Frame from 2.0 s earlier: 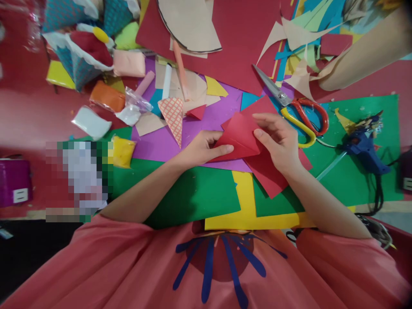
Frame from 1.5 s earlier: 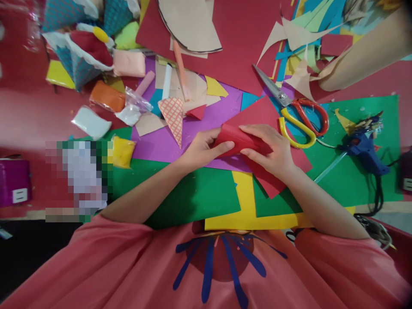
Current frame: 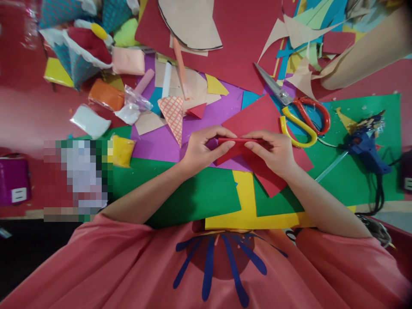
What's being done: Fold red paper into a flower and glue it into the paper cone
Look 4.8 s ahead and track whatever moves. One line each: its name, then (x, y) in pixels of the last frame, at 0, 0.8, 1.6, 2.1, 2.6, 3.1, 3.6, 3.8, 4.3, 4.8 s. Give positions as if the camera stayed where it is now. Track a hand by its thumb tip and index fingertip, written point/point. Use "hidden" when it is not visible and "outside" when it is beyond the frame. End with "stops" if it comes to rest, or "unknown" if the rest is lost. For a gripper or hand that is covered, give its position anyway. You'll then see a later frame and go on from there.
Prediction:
small red paper piece: (236, 147) (235, 148) (235, 151) (237, 145) (234, 148) (236, 148) (233, 156) (233, 155) (233, 145) (232, 143)
left hand: (237, 142)/(235, 140) (237, 140)/(234, 143) (241, 142)/(234, 148) (233, 131)/(229, 141) (235, 136)/(233, 145) (234, 136)/(233, 142) (242, 143)/(234, 150) (239, 142)/(234, 149) (235, 129)/(223, 138) (228, 122)/(213, 138)
right hand: (242, 143)/(238, 141) (241, 140)/(238, 143) (239, 142)/(240, 146) (248, 130)/(250, 136) (241, 141)/(245, 141) (249, 132)/(247, 140) (240, 146)/(242, 152) (242, 145)/(244, 150) (250, 131)/(253, 138) (248, 141)/(242, 129)

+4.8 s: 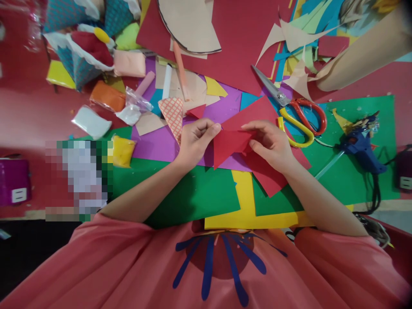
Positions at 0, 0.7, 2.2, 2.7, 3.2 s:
small red paper piece: (230, 143) (238, 129) (225, 133) (223, 144) (221, 144)
left hand: (226, 122)/(212, 138) (234, 139)/(230, 128) (226, 144)/(229, 128) (220, 153)/(225, 137) (219, 154)/(225, 136)

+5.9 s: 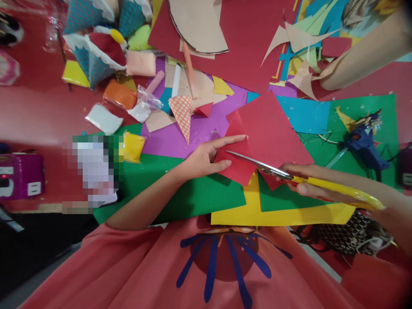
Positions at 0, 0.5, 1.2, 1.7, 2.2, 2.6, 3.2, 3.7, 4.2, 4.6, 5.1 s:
small red paper piece: (236, 151) (236, 151) (240, 148) (240, 148) (238, 146) (230, 132) (235, 134) (246, 124) (255, 118) (245, 133) (251, 130)
scissors with red and yellow handles: (292, 179) (290, 178) (288, 178) (287, 176) (289, 174) (309, 122) (299, 105) stops
left hand: (233, 165)/(246, 137) (234, 165)/(245, 137) (234, 161)/(238, 131) (235, 161)/(240, 132) (234, 157)/(237, 126) (226, 140)/(221, 108) (231, 148)/(228, 118) (226, 130)/(232, 129) (237, 122)/(247, 103) (234, 138)/(244, 132) (236, 141)/(247, 132)
right hand: (292, 188)/(273, 171) (284, 189)/(271, 176) (286, 189)/(268, 179) (286, 186)/(270, 172) (286, 189)/(279, 183) (305, 133)/(306, 116) (301, 109)/(302, 99) (257, 125)/(262, 111) (261, 122)/(264, 117) (250, 126)/(250, 122) (259, 119)/(250, 121)

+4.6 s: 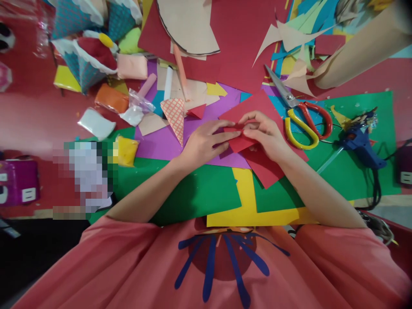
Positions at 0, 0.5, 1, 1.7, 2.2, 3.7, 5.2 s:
small red paper piece: (239, 135) (244, 131) (244, 131) (243, 132) (243, 132) (237, 138) (236, 116)
left hand: (228, 140)/(238, 133) (230, 143)/(241, 134) (238, 147)/(237, 123) (237, 145)/(235, 121) (235, 145)/(236, 125) (223, 144)/(227, 113) (218, 122)/(212, 116)
right hand: (243, 127)/(244, 123) (250, 121)/(243, 123) (253, 119)/(244, 121) (254, 118)/(246, 118) (256, 118)/(246, 118) (247, 125)/(247, 126) (251, 121)/(256, 120)

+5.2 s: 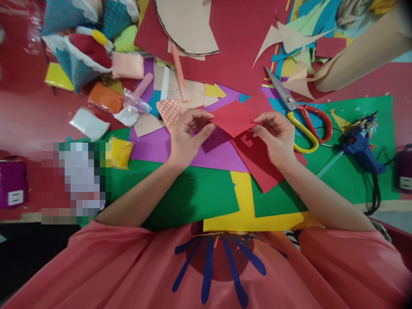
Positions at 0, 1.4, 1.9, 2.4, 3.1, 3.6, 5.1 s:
small red paper piece: (234, 118) (234, 122) (229, 143) (230, 138) (223, 141) stops
left hand: (215, 124)/(210, 118) (217, 128)/(212, 120) (232, 148)/(236, 132) (234, 149)/(228, 125) (231, 140)/(225, 136) (231, 141)/(225, 137) (232, 143)/(224, 139)
right hand: (250, 124)/(255, 123) (250, 128)/(256, 135) (237, 145)/(244, 135) (240, 139)/(244, 141) (242, 137)/(241, 143) (239, 143)/(241, 146) (239, 141)/(241, 147)

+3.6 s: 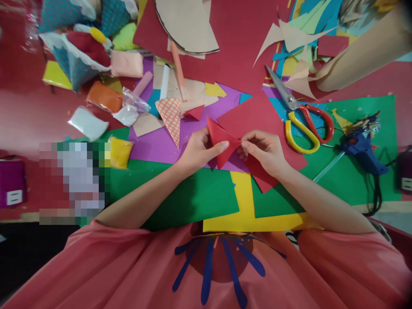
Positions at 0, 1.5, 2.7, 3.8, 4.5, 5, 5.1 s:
left hand: (231, 142)/(226, 137) (232, 143)/(224, 139) (231, 137)/(217, 141) (228, 129)/(214, 139) (227, 128)/(210, 140) (223, 126)/(210, 137) (222, 125)/(209, 136)

